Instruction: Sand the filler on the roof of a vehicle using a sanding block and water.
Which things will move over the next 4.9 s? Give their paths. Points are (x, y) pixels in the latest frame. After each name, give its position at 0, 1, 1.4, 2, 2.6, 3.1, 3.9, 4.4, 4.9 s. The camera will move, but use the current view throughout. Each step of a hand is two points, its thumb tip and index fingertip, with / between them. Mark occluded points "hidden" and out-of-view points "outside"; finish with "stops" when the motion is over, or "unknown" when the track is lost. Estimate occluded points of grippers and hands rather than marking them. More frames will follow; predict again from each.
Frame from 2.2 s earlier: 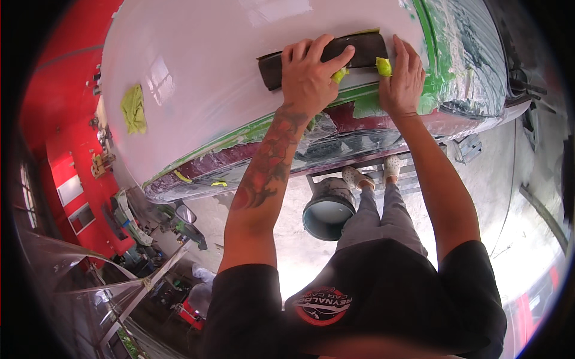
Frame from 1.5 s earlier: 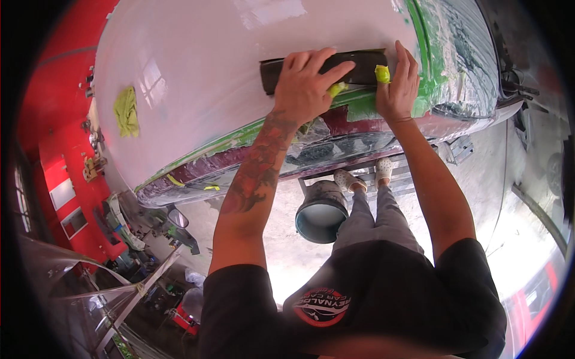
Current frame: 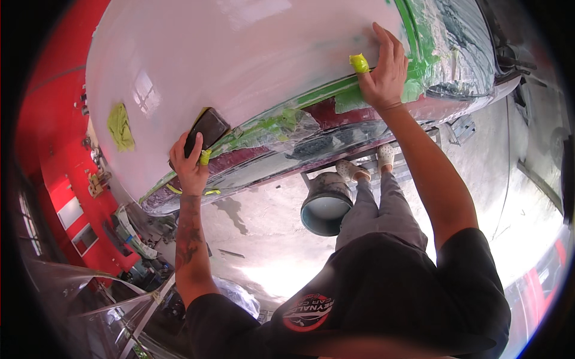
black sanding block with sandpaper: (199, 137) (234, 111) (292, 73) (304, 58) (299, 46) (194, 81) (195, 120) (289, 53) (182, 104)
left hand: (208, 147)/(208, 130) (230, 129)/(247, 106) (295, 90)/(321, 63) (314, 76)/(336, 52) (303, 63)/(330, 40) (204, 92)/(199, 70) (198, 139)/(193, 118) (306, 66)/(305, 36) (199, 108)/(176, 100)
right hand: (349, 57)/(375, 26) (357, 54)/(380, 27) (353, 56)/(376, 28) (352, 56)/(373, 27) (352, 59)/(374, 29) (350, 55)/(374, 27) (356, 56)/(377, 30) (366, 50)/(382, 28) (355, 52)/(367, 28)

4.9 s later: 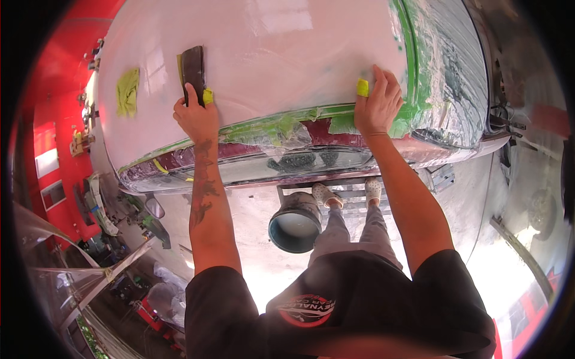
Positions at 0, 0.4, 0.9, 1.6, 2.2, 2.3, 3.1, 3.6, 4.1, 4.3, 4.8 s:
black sanding block with sandpaper: (194, 87) (256, 57) (275, 48) (202, 75) (189, 90) (214, 72) (264, 47) (329, 33) (333, 41) (223, 4) outside
left hand: (208, 97)/(191, 82) (269, 71)/(252, 54) (285, 68)/(273, 46) (214, 88)/(196, 73) (205, 94)/(187, 82) (230, 83)/(209, 71) (274, 72)/(261, 49) (333, 50)/(332, 27) (333, 62)/(339, 37) (228, 19)/(222, 2) (227, 10)/outside
right hand: (359, 85)/(376, 67) (365, 84)/(378, 65) (363, 85)/(375, 65) (361, 85)/(374, 65) (354, 87)/(367, 66) (357, 85)/(366, 64) (362, 86)/(373, 68) (360, 89)/(373, 72) (361, 92)/(373, 79) (356, 91)/(368, 80) (354, 92)/(366, 80)

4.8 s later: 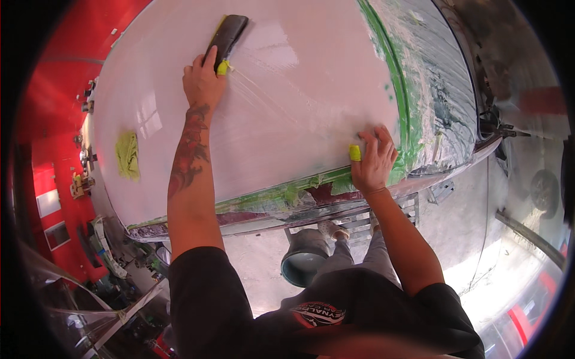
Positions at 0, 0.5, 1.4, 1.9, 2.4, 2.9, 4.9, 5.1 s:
black sanding block with sandpaper: (218, 49) (248, 51) (307, 101) (305, 121) (286, 140) (263, 147) (229, 139) (215, 144)
left hand: (219, 69)/(215, 48) (244, 76)/(246, 50) (293, 125)/(309, 98) (288, 141)/(298, 112) (275, 161)/(279, 135) (255, 174)/(255, 150) (181, 177)/(161, 176) (176, 182)/(157, 183)
right hand: (352, 147)/(362, 132) (353, 147)/(363, 133) (358, 148)/(367, 135) (357, 150)/(366, 134) (357, 148)/(367, 134) (358, 147)/(368, 132) (231, 159)/(216, 133) (221, 168)/(205, 142)

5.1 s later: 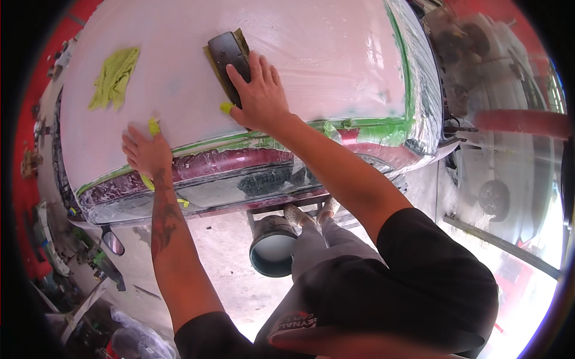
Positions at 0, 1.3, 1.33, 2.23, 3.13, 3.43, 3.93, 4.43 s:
black sanding block with sandpaper: (237, 76) (216, 79) (210, 81) (306, 69) (280, 69) (270, 68) (340, 37) (321, 10)
left hand: (154, 131)/(129, 129) (150, 132)/(127, 126) (151, 131)/(127, 125) (151, 130)/(128, 126) (144, 138)/(123, 133) (150, 132)/(128, 126) stops
right hand: (232, 107)/(227, 70) (225, 101)/(221, 74) (208, 104)/(201, 79) (295, 87)/(302, 60) (273, 94)/(274, 67) (266, 95)/(266, 64) (329, 56)/(338, 37) (326, 31)/(323, 12)

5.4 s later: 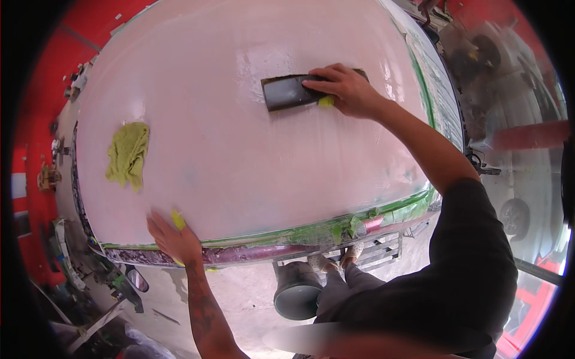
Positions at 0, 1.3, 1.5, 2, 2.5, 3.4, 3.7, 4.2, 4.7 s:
black sanding block with sandpaper: (314, 89) (249, 54) (248, 29) (241, 24) (241, 18) (270, 44) (272, 31) (296, 39) (317, 49)
right hand: (328, 89)/(304, 77) (259, 64)/(237, 55) (252, 40)/(236, 28) (244, 34)/(230, 22) (244, 25)/(229, 16) (281, 50)/(259, 41) (280, 36)/(258, 26) (308, 47)/(285, 35) (330, 59)/(308, 44)

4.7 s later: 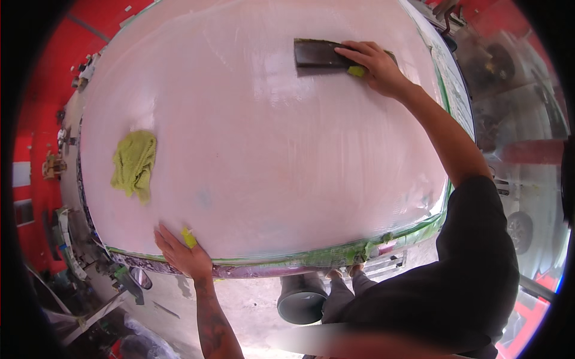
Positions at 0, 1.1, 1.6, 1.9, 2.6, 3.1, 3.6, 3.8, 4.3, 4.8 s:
black sanding block with sandpaper: (345, 57) (344, 31) (315, 17) (299, 59) (242, 15) (225, 19) (215, 40) (314, 19) (227, 31) (340, 20)
right hand: (357, 69)/(336, 51) (356, 40)/(335, 25) (328, 26)/(302, 12) (306, 75)/(288, 58) (247, 22)/(231, 13) (222, 27)/(217, 17) (213, 47)/(209, 36) (303, 29)/(305, 16) (221, 37)/(222, 26) (329, 24)/(336, 14)

